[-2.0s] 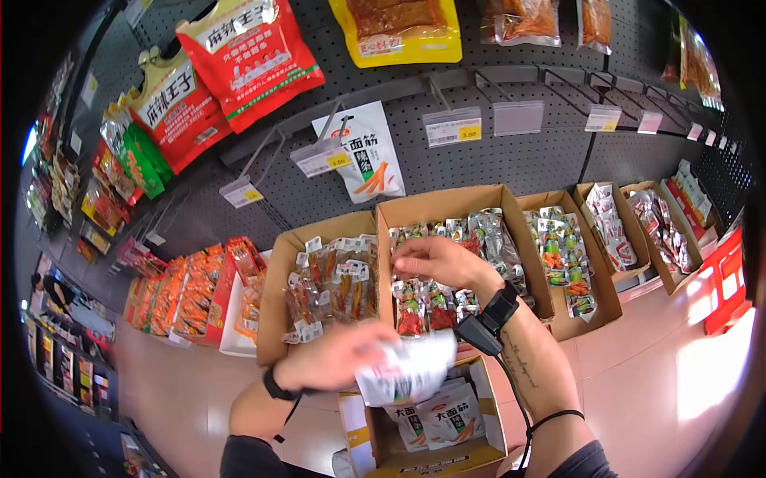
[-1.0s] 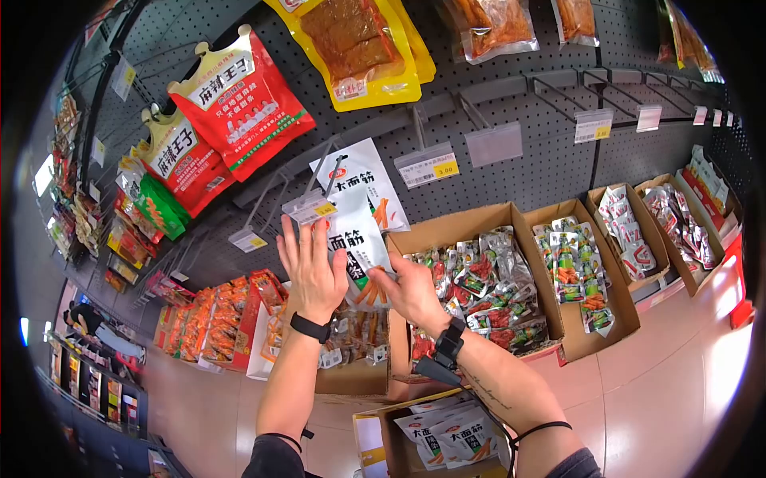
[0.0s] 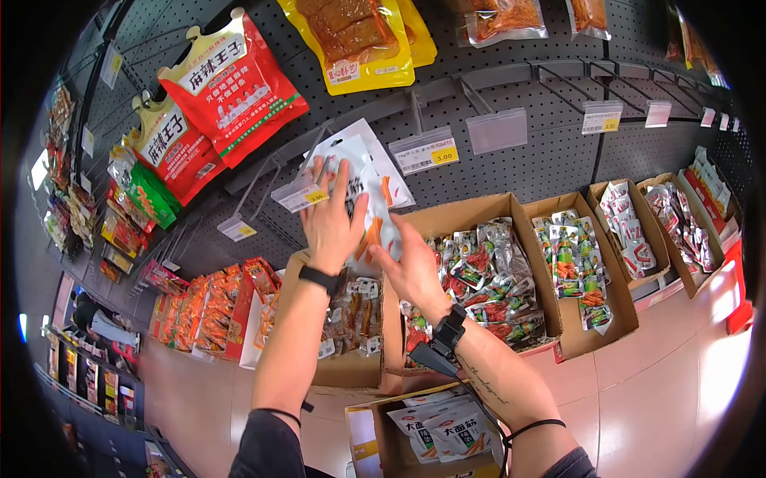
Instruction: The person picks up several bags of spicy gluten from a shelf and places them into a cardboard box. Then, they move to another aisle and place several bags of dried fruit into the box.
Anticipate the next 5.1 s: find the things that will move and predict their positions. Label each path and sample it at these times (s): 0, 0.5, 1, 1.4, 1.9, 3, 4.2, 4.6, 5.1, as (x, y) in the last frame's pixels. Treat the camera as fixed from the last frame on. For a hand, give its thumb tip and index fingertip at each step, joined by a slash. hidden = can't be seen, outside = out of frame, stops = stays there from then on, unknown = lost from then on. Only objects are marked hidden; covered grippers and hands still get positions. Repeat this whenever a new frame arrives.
white spicy gluten bag: (357, 203) (363, 173) (363, 173) (363, 173) (363, 173) hidden hidden hidden hidden
white spicy gluten bag: (458, 430) (458, 430) (454, 434) (379, 386) (345, 260) (345, 199) (348, 174) stops
white spicy gluten bag: hidden hidden hidden (453, 430) (453, 430) (453, 430) (348, 308) (353, 253) (353, 229)
left hand: (362, 198)/(344, 162) (428, 386)/(422, 382) (452, 430)/(451, 413) (354, 347)/(356, 343) (339, 249)/(313, 213) (361, 202)/(353, 173) (299, 276)/(288, 257) (345, 240)/(318, 204) (365, 226)/(332, 184)
right hand: (376, 250)/(390, 221) (405, 244)/(407, 222) (385, 278)/(382, 260) (381, 289)/(370, 286) (365, 294)/(366, 274) (397, 261)/(403, 237) (366, 332)/(357, 299) (370, 275)/(371, 249) (370, 252)/(373, 225)

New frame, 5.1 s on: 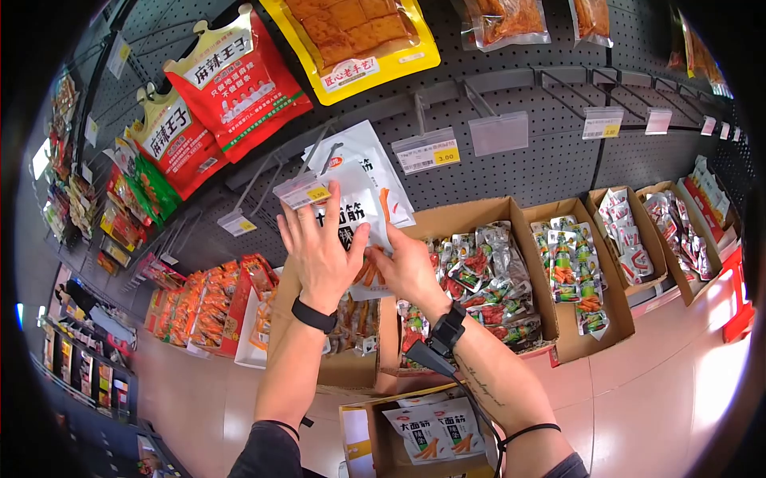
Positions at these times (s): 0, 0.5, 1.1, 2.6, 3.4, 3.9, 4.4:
white spicy gluten bag: (353, 227) (360, 205) (374, 234) (374, 234) hidden hidden hidden
white spicy gluten bag: (419, 433) (419, 433) (430, 432) (363, 249) (360, 188) (378, 187) (378, 187)
white spicy gluten bag: hidden hidden hidden (415, 433) (415, 433) (419, 434) (435, 422)
left hand: (365, 225)/(334, 182) (368, 198)/(348, 159) (431, 413)/(441, 406) (357, 254)/(326, 211) (366, 187)/(350, 150) (431, 416)/(434, 409) (434, 440)/(434, 434)
right hand: (369, 251)/(373, 224) (379, 245)/(393, 211) (394, 271)/(392, 264) (361, 271)/(367, 246) (400, 235)/(413, 205) (385, 262)/(384, 249) (369, 311)/(367, 298)

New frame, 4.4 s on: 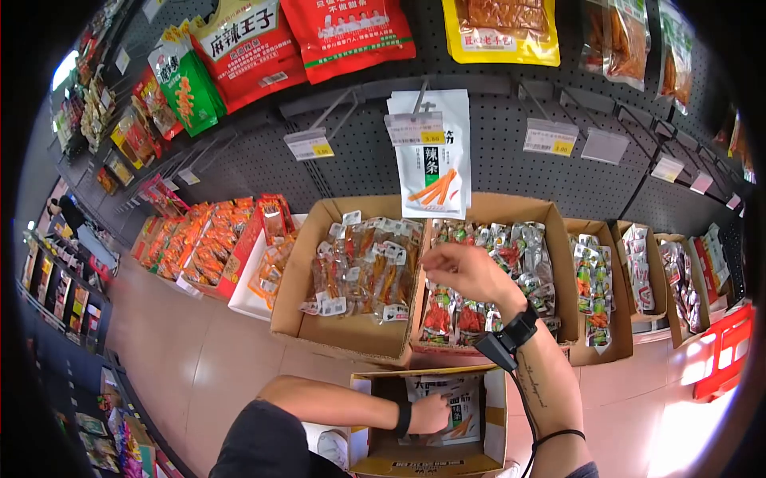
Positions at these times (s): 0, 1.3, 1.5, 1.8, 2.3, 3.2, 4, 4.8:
white spicy gluten bag: (440, 404) (346, 181) (356, 173) (360, 133) (370, 144) (370, 144) (370, 144) hidden
white spicy gluten bag: hidden (460, 411) (460, 411) (460, 411) (462, 408) (399, 296) (346, 196) (362, 150)
left hand: (437, 422)/(437, 417) (367, 182)/(340, 142) (376, 159)/(356, 120) (383, 174)/(366, 143) (449, 405)/(460, 393) (378, 260)/(391, 253) (356, 186)/(334, 148) (423, 240)/(416, 235)
right hand: (431, 275)/(427, 262) (361, 234)/(363, 226) (371, 230)/(387, 203) (442, 245)/(452, 221) (438, 271)/(435, 254) (445, 316)/(405, 283) (356, 220)/(367, 206) (455, 241)/(448, 229)

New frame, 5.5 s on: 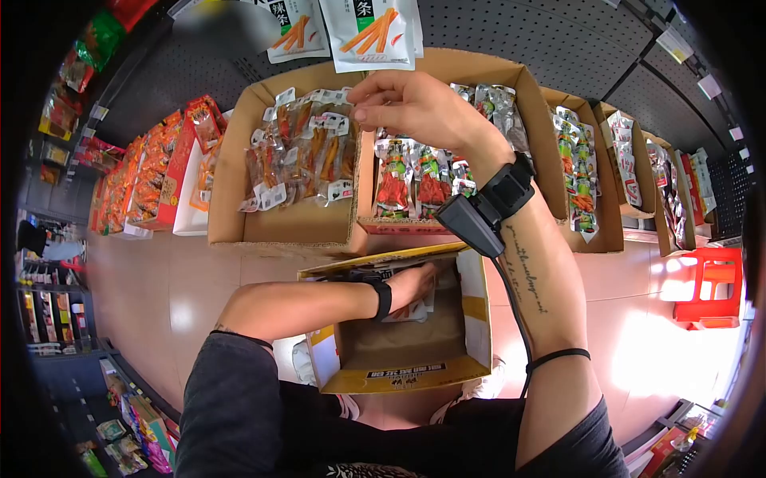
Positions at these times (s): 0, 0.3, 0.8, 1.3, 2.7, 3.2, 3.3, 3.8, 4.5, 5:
white spicy gluten bag: (413, 299) (412, 309) (302, 155) (258, 81) (286, 14) (286, 14) (286, 14) (286, 14) hidden hidden
white spicy gluten bag: hidden hidden (408, 294) (408, 294) (418, 303) (410, 338) (392, 300) (275, 91) (277, 38) (279, 23)
left hand: (409, 287)/(420, 276) (405, 332)/(401, 327) (259, 102)/(261, 72) (263, 59)/(230, 16) (421, 293)/(428, 280) (398, 325)/(401, 318) (364, 257)/(375, 248) (274, 76)/(257, 29) outside (423, 242)/(414, 240)
right hand: (361, 118)/(354, 105) (375, 137)/(372, 120) (304, 162)/(305, 133) (260, 94)/(264, 73) (391, 55)/(379, 49) (356, 162)/(348, 148) (362, 176)/(339, 161) (284, 107)/(297, 77) (298, 77)/(320, 38) (411, 72)/(403, 61)

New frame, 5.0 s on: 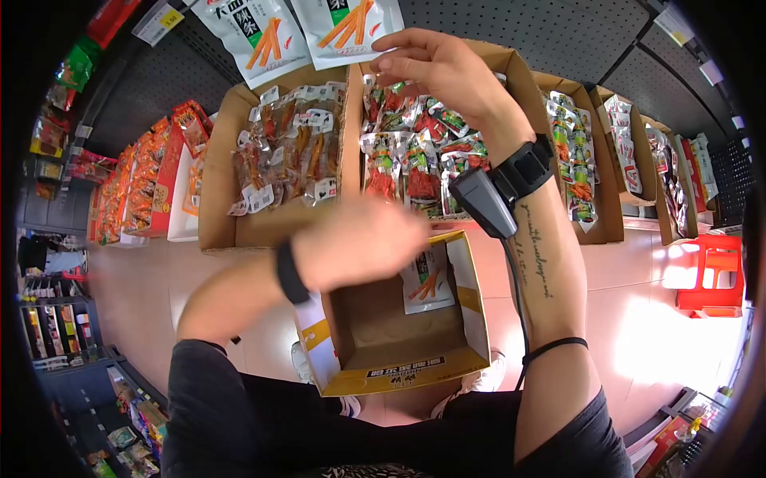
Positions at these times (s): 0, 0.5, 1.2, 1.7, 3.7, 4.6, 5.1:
white spicy gluten bag: (426, 278) (433, 285) (417, 312) (251, 114) hidden hidden hidden
yellow cardboard box: (395, 317) (395, 317) (395, 317) (395, 317) hidden outside hidden
left hand: (406, 243)/(397, 242) (430, 275)/(435, 263) (401, 317)/(394, 314) (207, 83)/(213, 69) unknown
right hand: (384, 64)/(377, 53) (340, 98)/(334, 83) (348, 119)/(340, 99) (275, 143)/(284, 124) unknown

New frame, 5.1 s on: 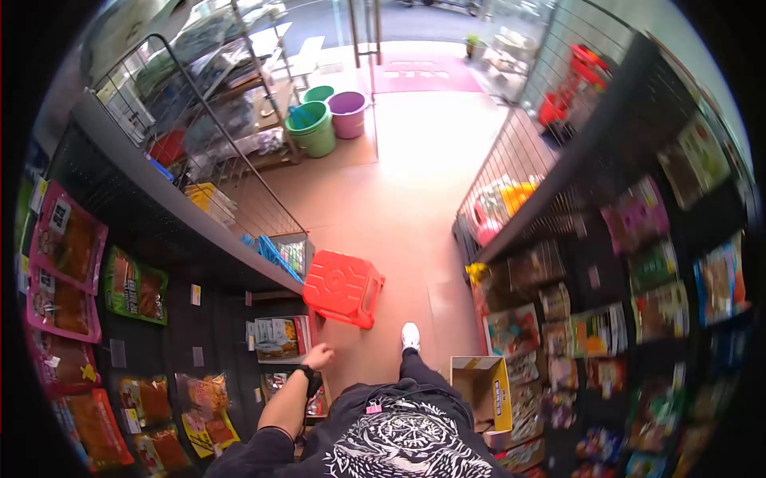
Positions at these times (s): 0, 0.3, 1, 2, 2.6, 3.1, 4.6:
yellow cardboard box: (481, 396) (464, 291) (343, 142) (321, 210) (325, 252) (324, 303) (461, 372)
left hand: (332, 352)/(334, 350) (340, 366)/(341, 368) (327, 209)/(329, 210) (420, 217)/(422, 218) (420, 199)/(423, 196) (409, 224)/(409, 227) (441, 241)/(435, 242)
right hand: (467, 438)/(468, 435) (489, 328)/(489, 328) (387, 141)/(385, 144) (322, 179)/(321, 186) (314, 212)/(312, 219) (310, 257)/(303, 265) (417, 384)/(419, 387)

